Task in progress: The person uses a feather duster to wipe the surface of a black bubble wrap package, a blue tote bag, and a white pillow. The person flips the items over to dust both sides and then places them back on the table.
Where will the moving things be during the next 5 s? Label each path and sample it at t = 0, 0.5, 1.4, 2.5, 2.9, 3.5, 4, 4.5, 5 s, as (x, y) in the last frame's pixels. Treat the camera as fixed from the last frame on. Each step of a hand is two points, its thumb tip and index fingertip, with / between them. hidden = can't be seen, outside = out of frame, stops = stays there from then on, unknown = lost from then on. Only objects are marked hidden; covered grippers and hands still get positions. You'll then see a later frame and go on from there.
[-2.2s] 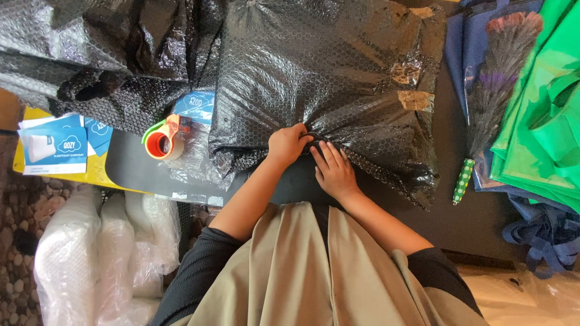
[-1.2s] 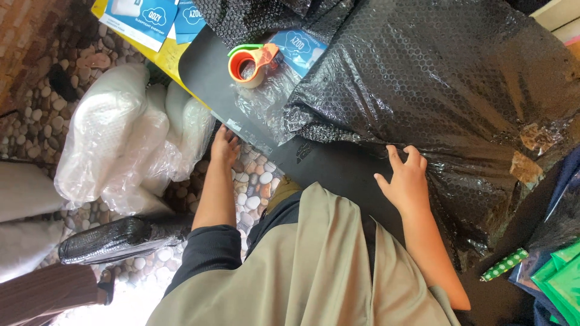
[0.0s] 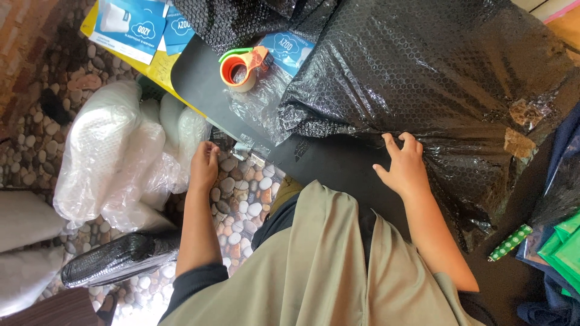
black bubble wrap package: (426, 86) (441, 91) (452, 80) (457, 79) (459, 79) (453, 79) (458, 75) (457, 71) (449, 80)
piece of clear tape: (218, 146) (384, 160) (401, 137) (408, 128) (412, 129) (410, 128) (407, 140) stops
left hand: (214, 147)/(216, 149) (375, 169)/(373, 163) (385, 143)/(383, 139) (391, 131)/(387, 119) (392, 132)/(393, 123) (388, 140)/(399, 117) (303, 131)/(310, 108) (285, 120)/(296, 114) (296, 126)/(276, 116)
right hand: (378, 168)/(387, 137) (394, 161)/(395, 143) (404, 138)/(406, 140) (413, 131)/(415, 134) (414, 135)/(416, 134) (400, 147)/(415, 126) (408, 155)/(413, 146) (372, 140)/(389, 116) (312, 137)/(313, 133)

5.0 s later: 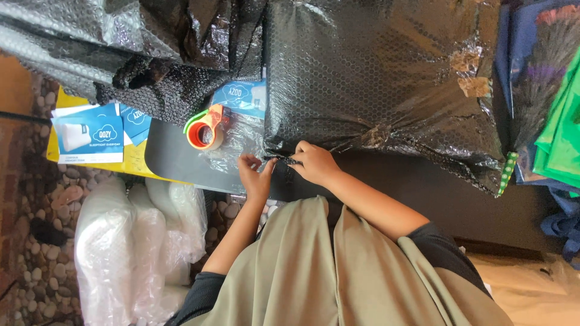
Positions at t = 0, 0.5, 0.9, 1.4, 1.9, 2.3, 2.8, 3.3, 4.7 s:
black bubble wrap package: (382, 72) (380, 75) (382, 70) (381, 72) (380, 71) (381, 73) (371, 76) (368, 79) (383, 71)
piece of clear tape: (241, 190) (241, 190) (241, 190) (241, 190) (241, 190) (241, 190) (241, 190) (223, 200) (284, 113)
left hand: (275, 160)/(253, 159) (294, 177)/(280, 159) (293, 163)/(298, 150) (293, 151)/(283, 141) (290, 134)/(291, 124) (261, 131)/(261, 125) (219, 194)/(216, 196) (223, 199)/(221, 200) (286, 129)/(282, 103)
right hand: (293, 165)/(292, 161) (302, 155)/(301, 152) (305, 176)/(299, 169) (295, 139)/(297, 136) (299, 149)/(295, 148) (305, 157)/(294, 132) (303, 159)/(293, 132) (308, 159)/(293, 132) (300, 145)/(296, 125)

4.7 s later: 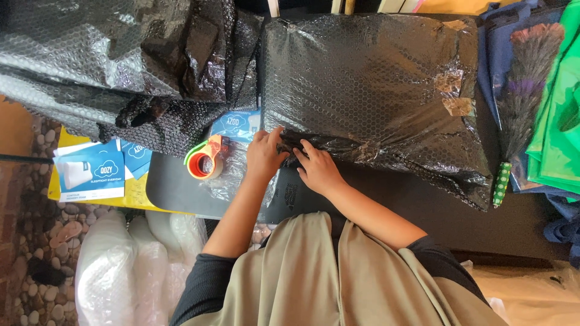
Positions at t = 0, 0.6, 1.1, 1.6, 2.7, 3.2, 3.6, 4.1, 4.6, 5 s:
black bubble wrap package: (373, 95) (371, 93) (376, 97) (381, 99) (372, 93) (368, 95) (367, 93) (357, 99) (361, 98) (361, 92)
piece of clear tape: hidden hidden hidden (256, 219) (256, 219) (256, 219) (256, 219) (256, 219) (253, 224) (245, 228)
left hand: (285, 155)/(280, 130) (296, 159)/(287, 136) (299, 162)/(285, 139) (384, 182)/(390, 163) (428, 185)/(428, 186) (430, 173)/(432, 158) (358, 168)/(364, 161) (228, 226)/(223, 227) (254, 232)/(254, 233) (240, 235)/(236, 237)
right hand: (300, 169)/(295, 150) (305, 173)/(296, 148) (340, 172)/(334, 155) (475, 191)/(505, 180) (429, 193)/(432, 186) (447, 173)/(456, 173) (444, 166)/(458, 173) (440, 165)/(454, 168) (444, 166)/(458, 169) (439, 167)/(454, 171)

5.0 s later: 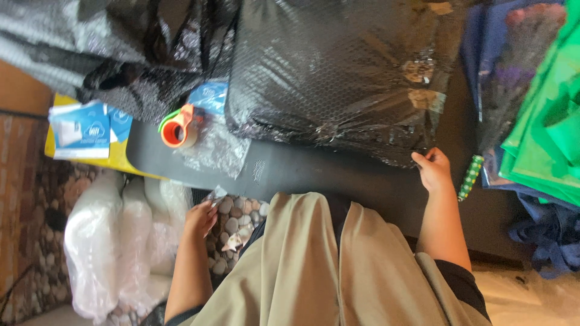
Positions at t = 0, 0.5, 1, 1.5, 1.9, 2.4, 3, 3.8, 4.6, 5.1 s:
black bubble wrap package: (340, 68) (338, 72) (341, 69) (352, 63) (345, 66) (353, 66) (346, 68) (335, 94) (328, 95) (328, 95)
feather duster with green handle: (509, 95) (509, 95) (509, 95) (509, 95) (509, 95) (509, 95) (509, 95) (509, 95) (281, 129) (271, 87)
piece of clear tape: (217, 195) (320, 177) (404, 143) (409, 140) (405, 145) (405, 145) (405, 145) (405, 145) hidden hidden
left hand: (210, 200)/(208, 202) (317, 176)/(316, 174) (393, 156)/(400, 139) (404, 153)/(420, 123) (401, 158)/(408, 140) (392, 145)/(396, 137) (267, 98)/(227, 83) (256, 119)/(222, 107) (265, 130)/(252, 113) (268, 125)/(245, 102)
right hand: (411, 152)/(426, 158) (410, 153)/(424, 157) (404, 153)/(417, 157) (401, 154)/(415, 157) (403, 154)/(416, 158) (408, 152)/(422, 159) (427, 144)/(431, 149) (462, 159)/(495, 151) (354, 159)/(349, 145) (354, 137)/(347, 122)

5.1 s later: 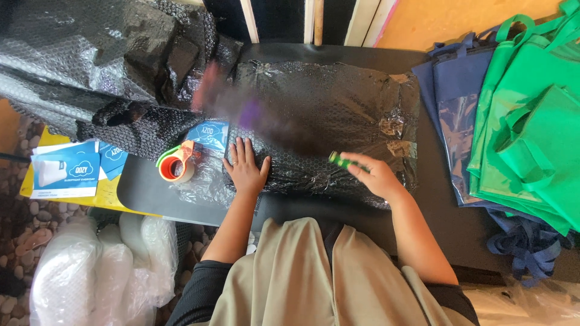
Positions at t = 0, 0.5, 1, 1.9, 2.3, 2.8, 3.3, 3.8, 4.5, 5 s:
feather duster with green handle: (272, 125) (294, 87) (323, 77) (340, 117) (322, 154) (362, 127) (426, 119) (442, 116) (448, 136) (446, 133)
left hand: (269, 159)/(247, 139) (268, 157)/(247, 139) (268, 157)/(247, 139) (268, 158)/(247, 139) (268, 160)/(247, 140) (269, 159)/(247, 139) (269, 158)/(247, 139) (268, 157)/(247, 139) (241, 157)/(231, 146) (206, 159)/(211, 158)
right hand: (351, 163)/(343, 152) (361, 152)/(353, 141) (367, 148)/(368, 131) (405, 167)/(401, 156) (401, 186)/(394, 176) (434, 190)/(429, 177) (459, 196)/(460, 180) (456, 188)/(460, 172) (440, 204)/(448, 197) (447, 177)/(439, 181)

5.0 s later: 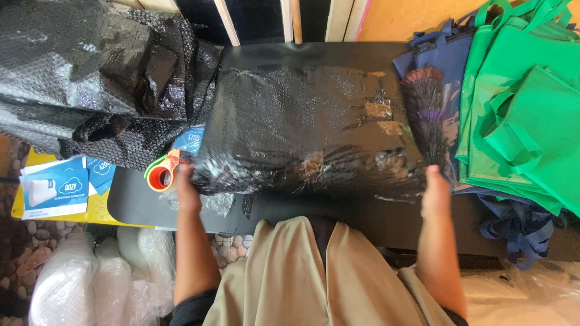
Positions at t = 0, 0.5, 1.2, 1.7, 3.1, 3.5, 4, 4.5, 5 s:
feather duster with green handle: (428, 122) (428, 122) (428, 128) (266, 114) (283, 86) (297, 147) (304, 148) (301, 138) (338, 104)
left hand: (189, 167)/(195, 166) (165, 147)/(174, 139) (214, 157)/(204, 154) (234, 145)/(215, 133) (234, 149)/(215, 135) (233, 155)/(215, 135) (301, 239)/(319, 203) outside/(337, 322) outside
right hand: (432, 166)/(425, 171) (446, 154)/(455, 133) (419, 195)/(437, 191) (342, 161)/(331, 139) (335, 133)/(334, 124) (371, 159)/(370, 153) (382, 171)/(379, 164) (384, 172)/(381, 166) (401, 166)/(400, 156)

